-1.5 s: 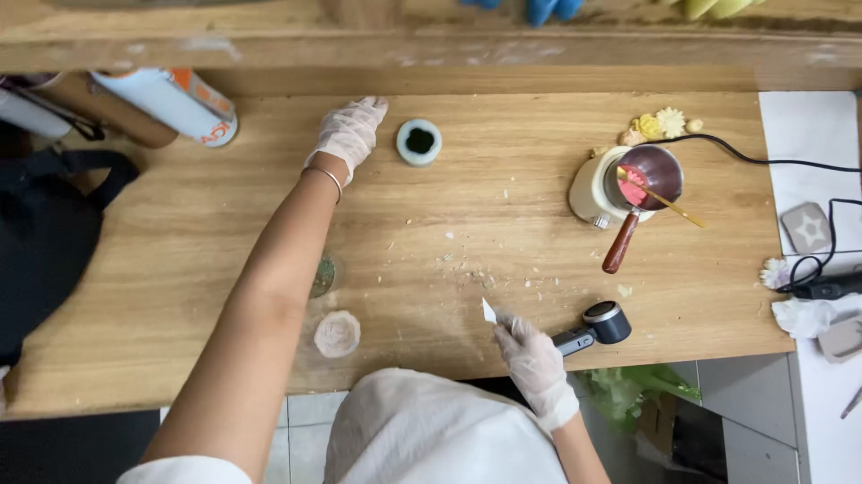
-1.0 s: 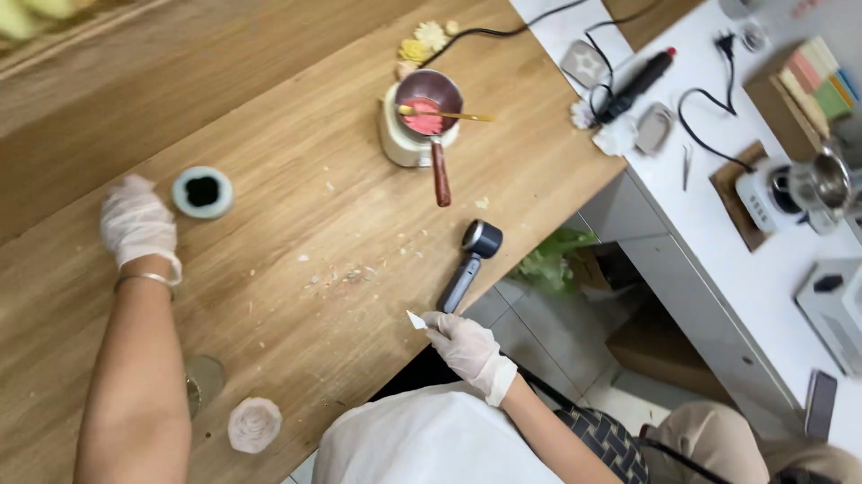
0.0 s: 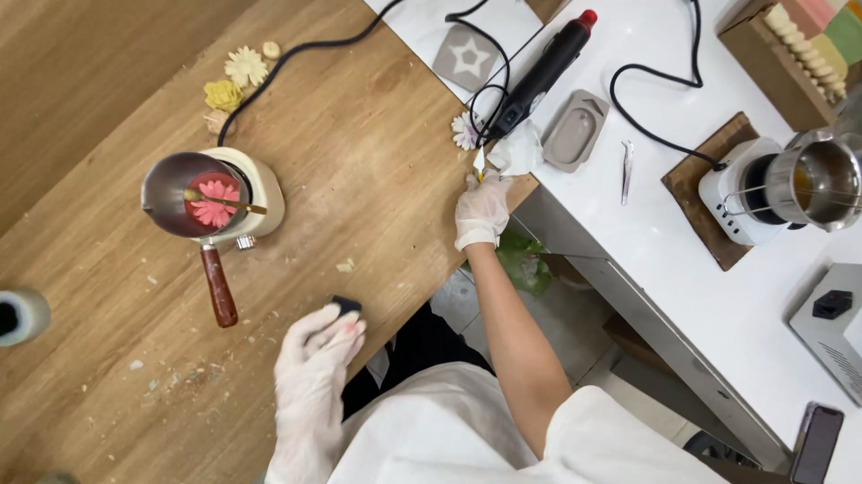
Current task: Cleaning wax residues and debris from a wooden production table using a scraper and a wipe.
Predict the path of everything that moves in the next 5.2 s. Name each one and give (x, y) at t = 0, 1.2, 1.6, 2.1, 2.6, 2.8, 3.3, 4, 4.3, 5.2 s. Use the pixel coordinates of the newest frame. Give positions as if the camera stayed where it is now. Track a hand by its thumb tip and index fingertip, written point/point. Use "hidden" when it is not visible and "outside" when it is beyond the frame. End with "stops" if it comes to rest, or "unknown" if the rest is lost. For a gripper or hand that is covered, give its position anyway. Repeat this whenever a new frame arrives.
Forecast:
small white-bladed scraper with yellow handle: (480, 165) (573, 305) (538, 301) (470, 167) (445, 201) (494, 165) (450, 194) (441, 239) (443, 220) (411, 201)
left hand: (347, 328)/(335, 310) (426, 344)/(426, 341) (374, 382)/(357, 358) (313, 421)/(286, 403) (310, 427)/(300, 413) (311, 429)/(302, 415) (316, 428)/(309, 417) (321, 421)/(312, 407) (321, 419)/(309, 404) (319, 428)/(311, 416)
right hand: (471, 177)/(485, 169) (571, 308)/(577, 304) (533, 309)/(544, 302) (472, 172)/(475, 170) (457, 205)/(454, 201) (499, 171)/(499, 164) (457, 181)/(468, 187) (451, 232)/(460, 231) (441, 226)/(443, 226) (414, 216)/(411, 204)

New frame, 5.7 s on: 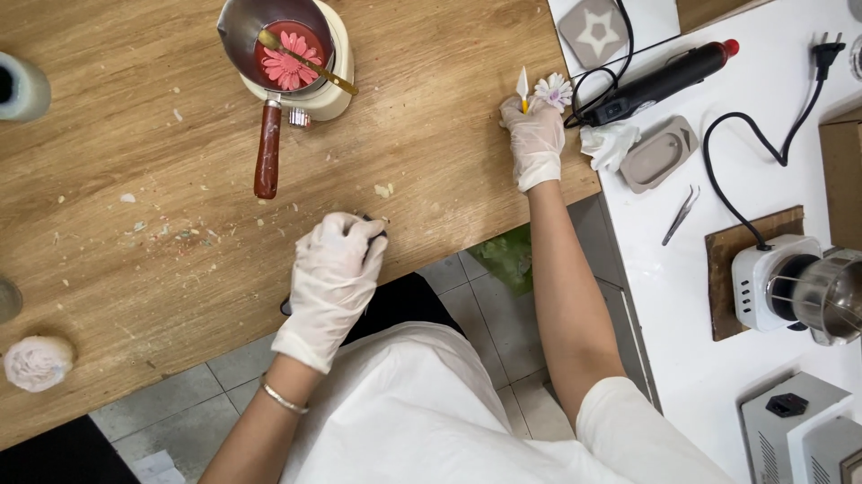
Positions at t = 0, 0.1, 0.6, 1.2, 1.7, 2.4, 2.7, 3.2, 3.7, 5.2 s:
small white-bladed scraper with yellow handle: (523, 94) (510, 96) (407, 212) (395, 207) (442, 225) (392, 204) (552, 251) (561, 279) (547, 208) (501, 61)
left hand: (382, 237)/(372, 225) (395, 235)/(385, 222) (336, 259)/(331, 251) (309, 288)/(302, 284) (327, 285)/(323, 276) (292, 306)/(284, 303) (289, 303)/(284, 298) (303, 298)/(300, 281) (330, 290)/(323, 271) (303, 272)/(298, 262)
right hand: (505, 101)/(506, 115) (490, 111)/(502, 112) (406, 226)/(408, 213) (400, 217)/(407, 209) (432, 231)/(439, 220) (408, 213)/(411, 202) (542, 254)/(547, 250) (563, 284)/(574, 276) (550, 223)/(549, 212) (503, 73)/(502, 67)

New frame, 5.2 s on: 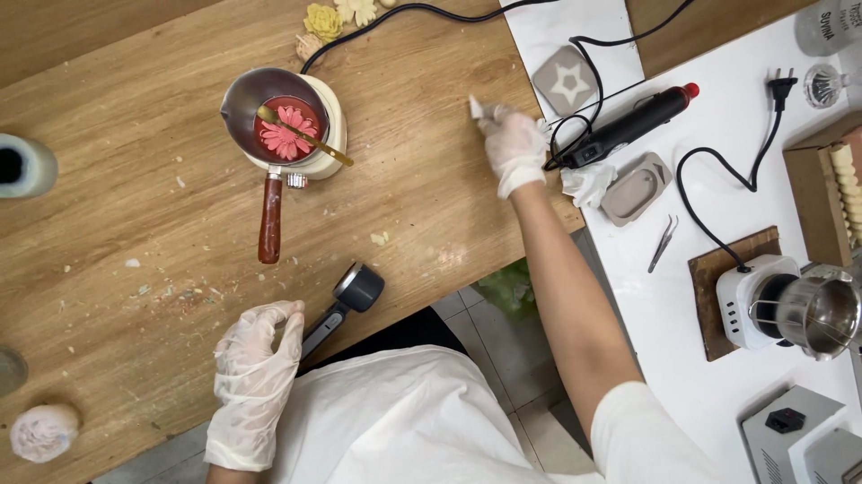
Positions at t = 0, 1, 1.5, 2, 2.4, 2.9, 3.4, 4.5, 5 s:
small white-bladed scraper with yellow handle: (477, 110) (458, 112) (408, 94) (395, 129) (375, 41) (382, 89) (403, 70) (398, 173) (397, 184)
left hand: (299, 318)/(294, 308) (356, 322)/(350, 314) (379, 344)/(371, 338) (360, 360)/(354, 354) (363, 369)/(356, 365) (364, 374)/(357, 368) (366, 365)/(360, 364) (372, 369)/(366, 364) (372, 360)/(363, 353)
right hand: (480, 121)/(478, 115) (477, 123)/(473, 120) (421, 106)/(411, 101) (411, 120)/(396, 120) (390, 41)/(381, 36) (402, 84)/(386, 80) (416, 87)/(408, 77) (412, 167)/(404, 169) (412, 183)/(402, 180)

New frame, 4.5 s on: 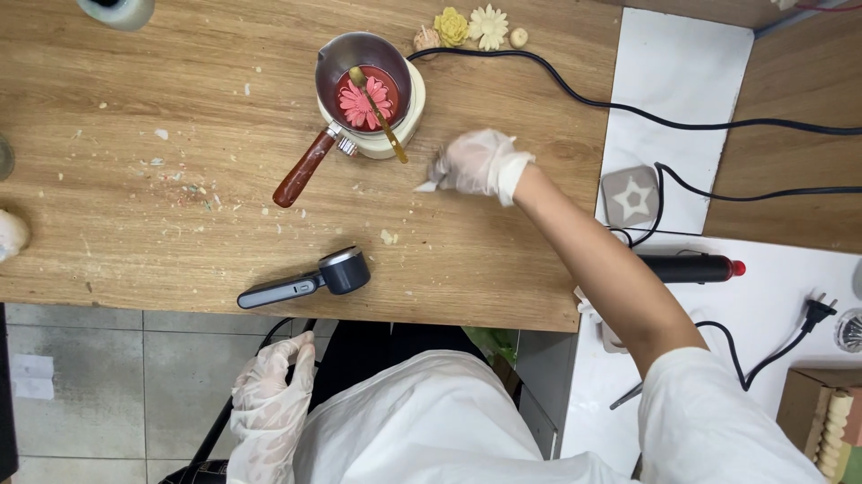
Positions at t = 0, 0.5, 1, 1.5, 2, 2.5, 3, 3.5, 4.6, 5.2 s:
small white-bladed scraper with yellow handle: (428, 186) (423, 197) (464, 134) (419, 209) (417, 223) (422, 233) (405, 244) (460, 263) (456, 265) (446, 262)
left hand: (312, 352)/(309, 343) (316, 343)/(312, 332) (314, 345)/(310, 335) (309, 344)/(304, 334) (311, 346)/(307, 335) (301, 345)/(298, 334) (295, 344)/(292, 333) (289, 337)/(286, 325) (293, 327)/(291, 315) (289, 329)/(288, 318)
right hand: (443, 187)/(436, 185) (436, 203)/(429, 196) (477, 143)/(475, 138) (433, 211)/(437, 205) (439, 222)/(433, 222) (439, 238)/(437, 234) (423, 251)/(416, 253) (467, 284)/(466, 262) (462, 285)/(460, 271) (458, 292)/(457, 278)

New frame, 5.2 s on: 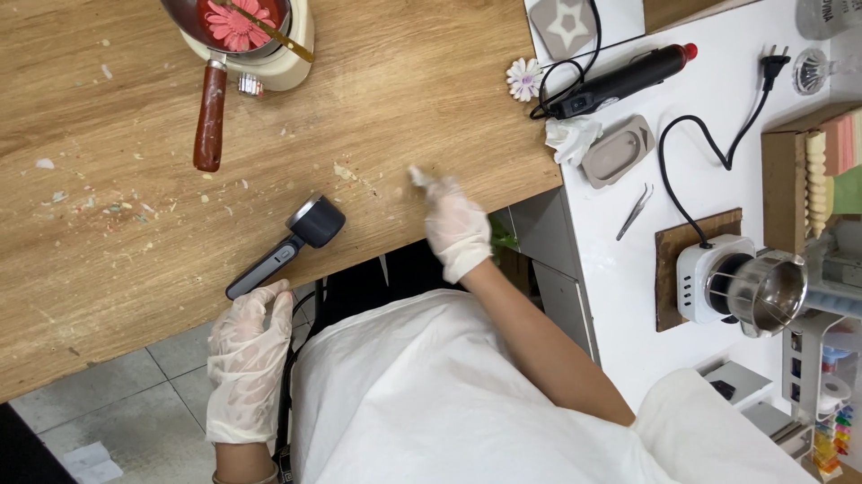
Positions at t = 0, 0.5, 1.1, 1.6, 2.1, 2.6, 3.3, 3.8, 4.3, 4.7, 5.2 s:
small white-bladed scraper with yellow handle: (419, 177) (441, 172) (438, 162) (423, 160) (438, 159) (410, 157) (394, 193) (442, 222) (394, 197) (444, 230) (401, 191)
left hand: (287, 295)/(282, 287) (283, 297)/(279, 288) (275, 300)/(270, 293) (271, 300)/(266, 294) (267, 304)/(263, 297) (281, 305)/(274, 296) (291, 300)/(286, 289) (285, 303)/(280, 295) (288, 313)/(282, 302) stops
right hand: (443, 202)/(436, 189) (453, 193)/(449, 183) (449, 187)/(445, 173) (433, 190)/(433, 177) (449, 180)/(438, 160) (438, 166)/(428, 155) (411, 221)/(403, 204) (454, 229)/(451, 215) (411, 201)/(405, 199) (456, 230)/(452, 227) (419, 190)/(412, 192)

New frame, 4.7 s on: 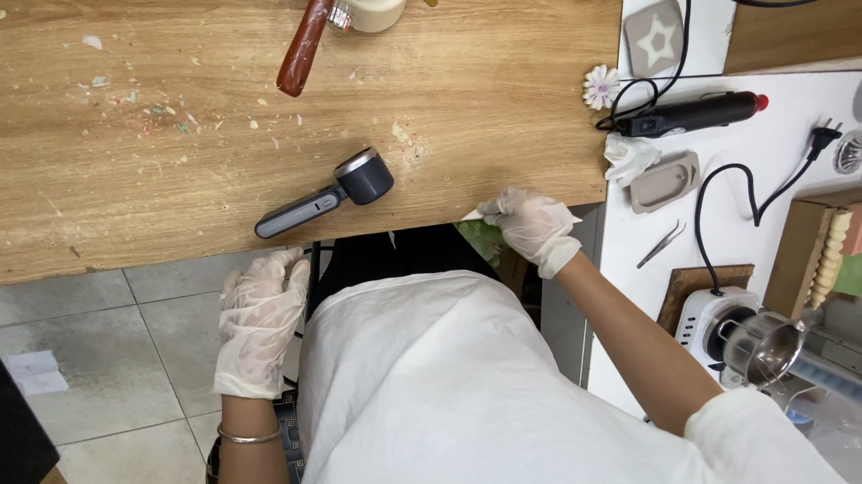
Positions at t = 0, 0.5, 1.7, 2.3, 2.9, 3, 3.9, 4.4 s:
small white-bladed scraper with yellow handle: (475, 214) (442, 164) (412, 188) (386, 194) (365, 191) (368, 168) (377, 152) (405, 188)
dark handheld mini fan: (334, 194) (334, 194) (287, 185) (213, 295) (183, 309) (184, 316) (148, 324) (226, 271)
left hand: (303, 263)/(298, 254) (304, 265)/(298, 256) (314, 216)/(283, 190) (232, 272)/(231, 264) (207, 288)/(208, 277) (202, 287)/(203, 277) (171, 304)/(167, 293) (252, 265)/(241, 252)
right hand: (487, 216)/(484, 212) (460, 167)/(453, 168) (430, 192)/(428, 185) (405, 200)/(398, 193) (387, 202)/(378, 192) (388, 175)/(376, 165) (389, 166)/(390, 162) (428, 197)/(423, 189)

